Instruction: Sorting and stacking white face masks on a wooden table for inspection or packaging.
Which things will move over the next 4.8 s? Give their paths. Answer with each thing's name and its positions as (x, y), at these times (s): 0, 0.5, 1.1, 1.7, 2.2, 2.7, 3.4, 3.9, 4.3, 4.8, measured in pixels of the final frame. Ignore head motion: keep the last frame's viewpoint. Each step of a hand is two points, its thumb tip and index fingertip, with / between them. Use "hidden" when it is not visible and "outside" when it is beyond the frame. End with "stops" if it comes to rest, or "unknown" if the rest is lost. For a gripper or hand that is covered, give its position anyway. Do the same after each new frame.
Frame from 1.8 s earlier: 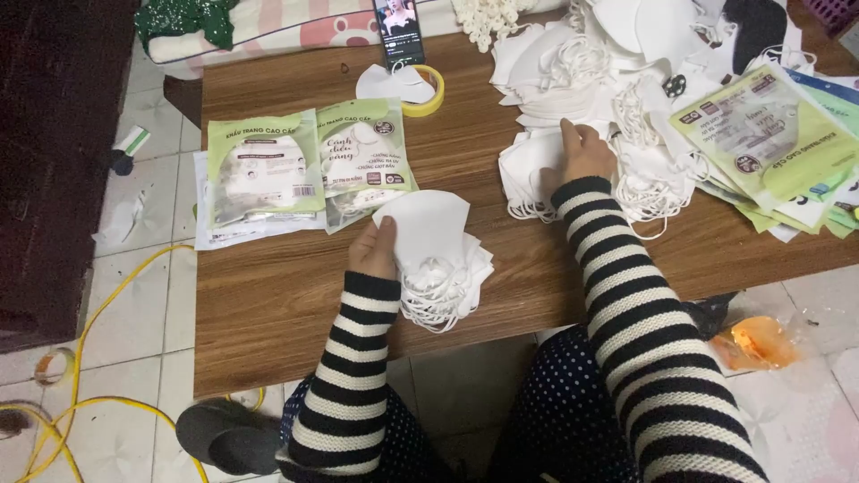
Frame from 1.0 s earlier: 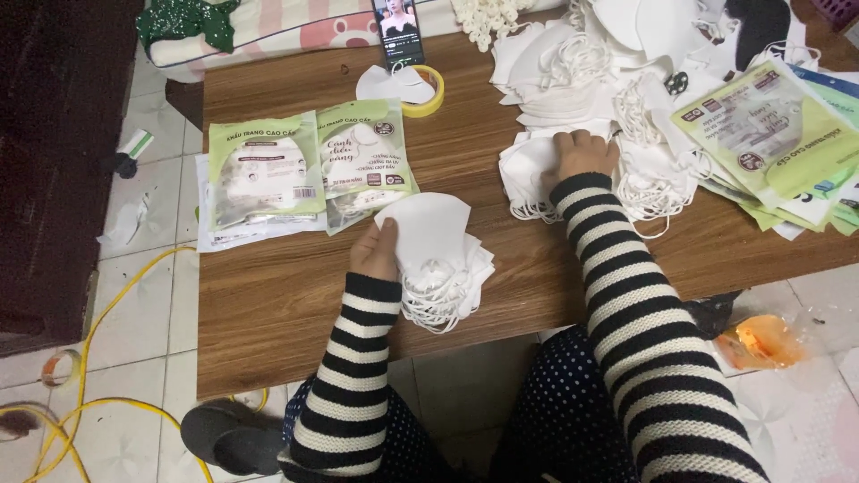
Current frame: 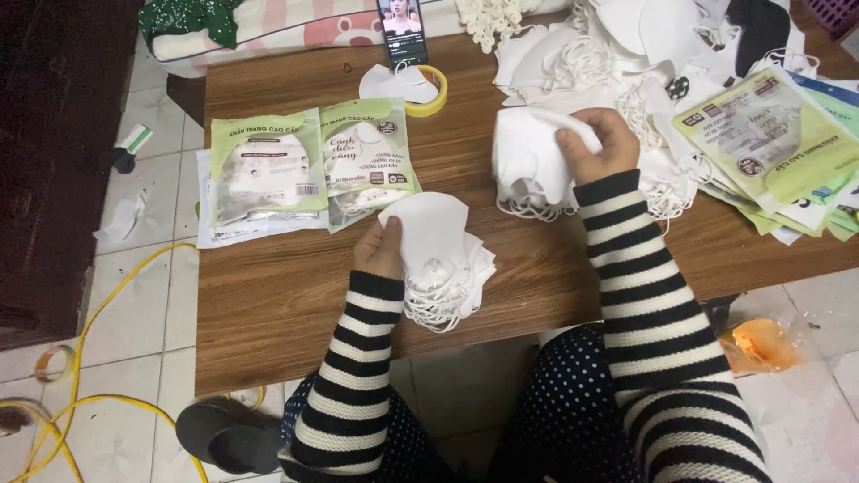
white face mask: (537, 150) (467, 212) (449, 227) (446, 216) (436, 232) (432, 228) (448, 239) stops
white face mask: hidden hidden hidden hidden (535, 169) (535, 169) (532, 171) (530, 173) (529, 174) (511, 159)
left hand: (389, 218)/(399, 212) (392, 216)/(404, 209) (401, 218)/(408, 213) (385, 213)/(399, 208) (396, 211)/(404, 207) (395, 222)/(364, 185) (409, 230)/(415, 214) stops
right hand: (565, 123)/(579, 110) (486, 176)/(487, 169) (467, 193)/(465, 190) (470, 183)/(470, 182) (448, 199)/(451, 200) (525, 169)/(536, 147) (541, 184)/(565, 145) (550, 181)/(557, 150) (563, 171)/(557, 149) (550, 134)/(558, 127)

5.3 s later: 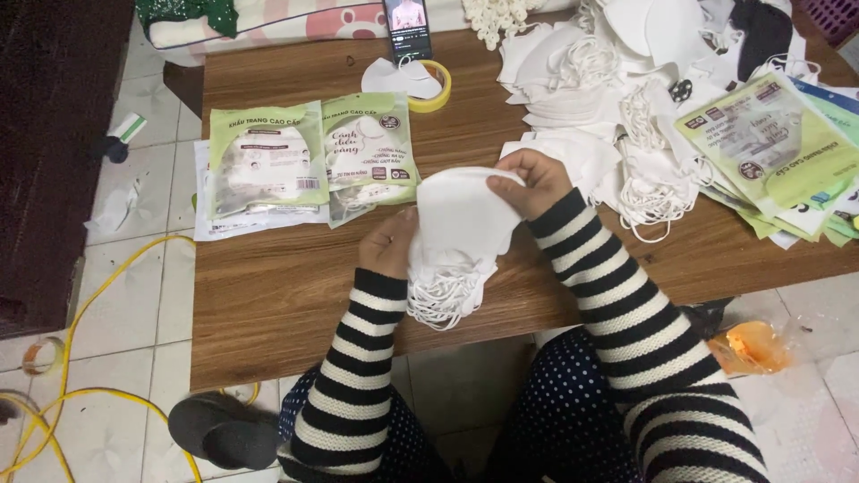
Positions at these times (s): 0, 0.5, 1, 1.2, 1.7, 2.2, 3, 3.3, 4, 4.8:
white face mask: (467, 212) (486, 168) (464, 225) (455, 233) (450, 236) (457, 243) (457, 243) hidden hidden hidden
white face mask: hidden hidden hidden (532, 167) (532, 167) (534, 165) (505, 177) (464, 228) (423, 206) (432, 217)
left hand: (408, 212)/(415, 211) (398, 216)/(411, 216) (396, 217)/(409, 217) (399, 218)/(410, 220) (412, 219)/(407, 202) (417, 232)/(426, 217) (422, 234)/(427, 225) (411, 218)/(419, 227) (392, 216)/(397, 205) (381, 216)/(394, 207)
right hand: (492, 180)/(497, 170) (518, 153)/(526, 144) (484, 195)/(489, 185) (472, 206)/(473, 198) (532, 167)/(536, 155) (547, 179)/(568, 148) (521, 167)/(531, 158) (471, 206)/(479, 204) (547, 182)/(579, 141) (566, 162)/(567, 155)

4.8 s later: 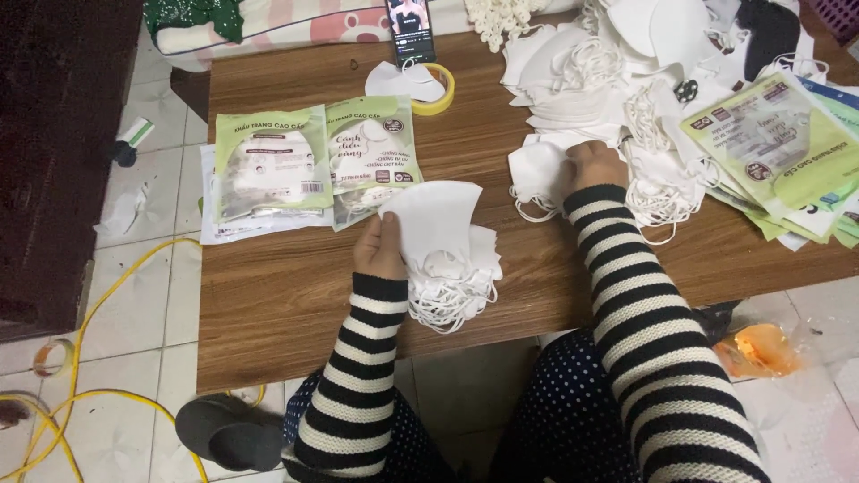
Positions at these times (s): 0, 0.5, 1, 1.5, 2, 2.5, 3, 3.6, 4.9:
white face mask: (434, 219) (435, 221) (410, 226) hidden hidden hidden hidden hidden hidden
white face mask: (538, 169) (534, 165) (464, 195) (443, 221) stops
white face mask: hidden hidden hidden hidden hidden (558, 159) (542, 165) (536, 164) (531, 177)
right hand: (571, 163)/(572, 155) (569, 150)/(569, 146) (504, 160)/(507, 151) (469, 184)/(471, 178) (468, 187)/(468, 183) (485, 173)/(488, 167) (553, 184)/(578, 143) (570, 157)/(573, 148) (548, 186)/(556, 170)

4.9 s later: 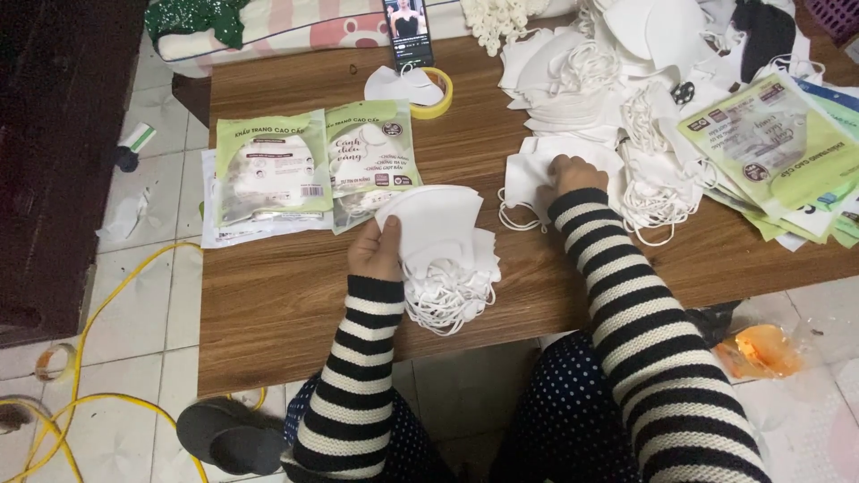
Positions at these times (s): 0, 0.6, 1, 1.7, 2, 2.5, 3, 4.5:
white face mask: (529, 178) (520, 164) (485, 187) (438, 228) (438, 226) (439, 228) (436, 227) hidden
white face mask: hidden hidden hidden (539, 181) (524, 178) (528, 179) (518, 153) (445, 231)
right hand: (545, 187)/(553, 171) (533, 160)/(549, 133) (506, 173)/(508, 148) (446, 220)/(450, 193) (513, 173)/(528, 154) (533, 196)/(551, 157) (547, 140)/(550, 140) (543, 182)/(575, 134)

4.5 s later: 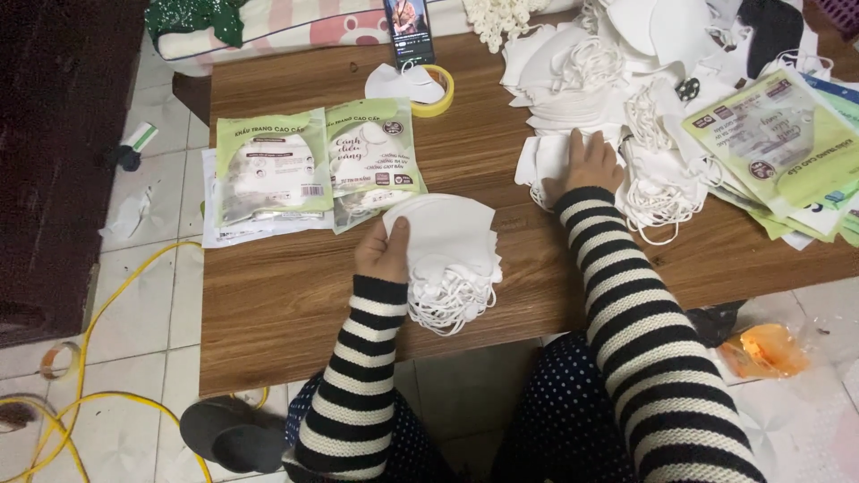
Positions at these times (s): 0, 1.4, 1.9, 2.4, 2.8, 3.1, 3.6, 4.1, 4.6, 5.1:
white face mask: hidden (519, 196) (525, 203) (513, 201) (449, 244) (451, 249) (453, 236) stops
white face mask: hidden hidden hidden hidden (563, 167) (563, 167) (563, 167) (556, 162) (555, 164) (502, 177)
left hand: (397, 218)/(405, 210) (395, 218)/(402, 208) (398, 219)/(403, 210) (400, 219)/(407, 211) (407, 223)/(416, 216) (412, 224)/(423, 219) (418, 226)/(398, 196) (420, 236)/(425, 219) (422, 237)/(425, 220) (422, 229)/(425, 222)
right hand: (546, 180)/(578, 131) (522, 191)/(529, 171) (537, 191)/(535, 178) (521, 170)/(529, 164) (444, 228)/(446, 223) (440, 229)/(445, 231) (477, 176)/(486, 177) (568, 179)/(590, 143) (582, 163)/(582, 150) (535, 151)/(533, 150)

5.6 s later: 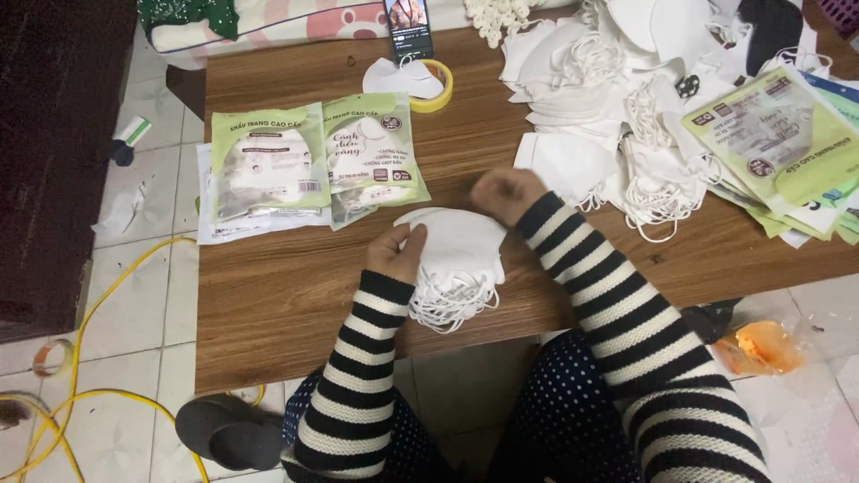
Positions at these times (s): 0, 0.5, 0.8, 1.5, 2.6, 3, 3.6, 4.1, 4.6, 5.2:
stack of white face masks: (455, 279) (455, 279) (455, 279) (455, 279) (455, 279) (455, 279) (482, 240) (541, 184) (548, 178) (537, 177)
white face mask: (557, 161) (552, 155) (543, 160) (453, 226) (430, 210) (354, 198) (337, 200) (399, 225) (421, 244) (433, 240)
white face mask: hidden (526, 157) (522, 164) (461, 176) stops
left hand: (418, 226)/(424, 227) (421, 225)/(425, 228) (418, 224)/(424, 226) (402, 223)/(411, 216) (370, 213)/(383, 208) (307, 214)/(310, 203) (294, 210)/(303, 203) (367, 208)/(374, 206) (393, 220)/(402, 221) (384, 224)/(386, 220)
right hand: (470, 199)/(474, 190) (551, 181)/(588, 131) (558, 168)/(578, 140) (472, 206)/(471, 192) (543, 186)/(554, 164) (466, 195)/(469, 172) (469, 256)/(448, 210) (531, 201)/(522, 153) (553, 152)/(601, 129) (557, 144)/(610, 98)

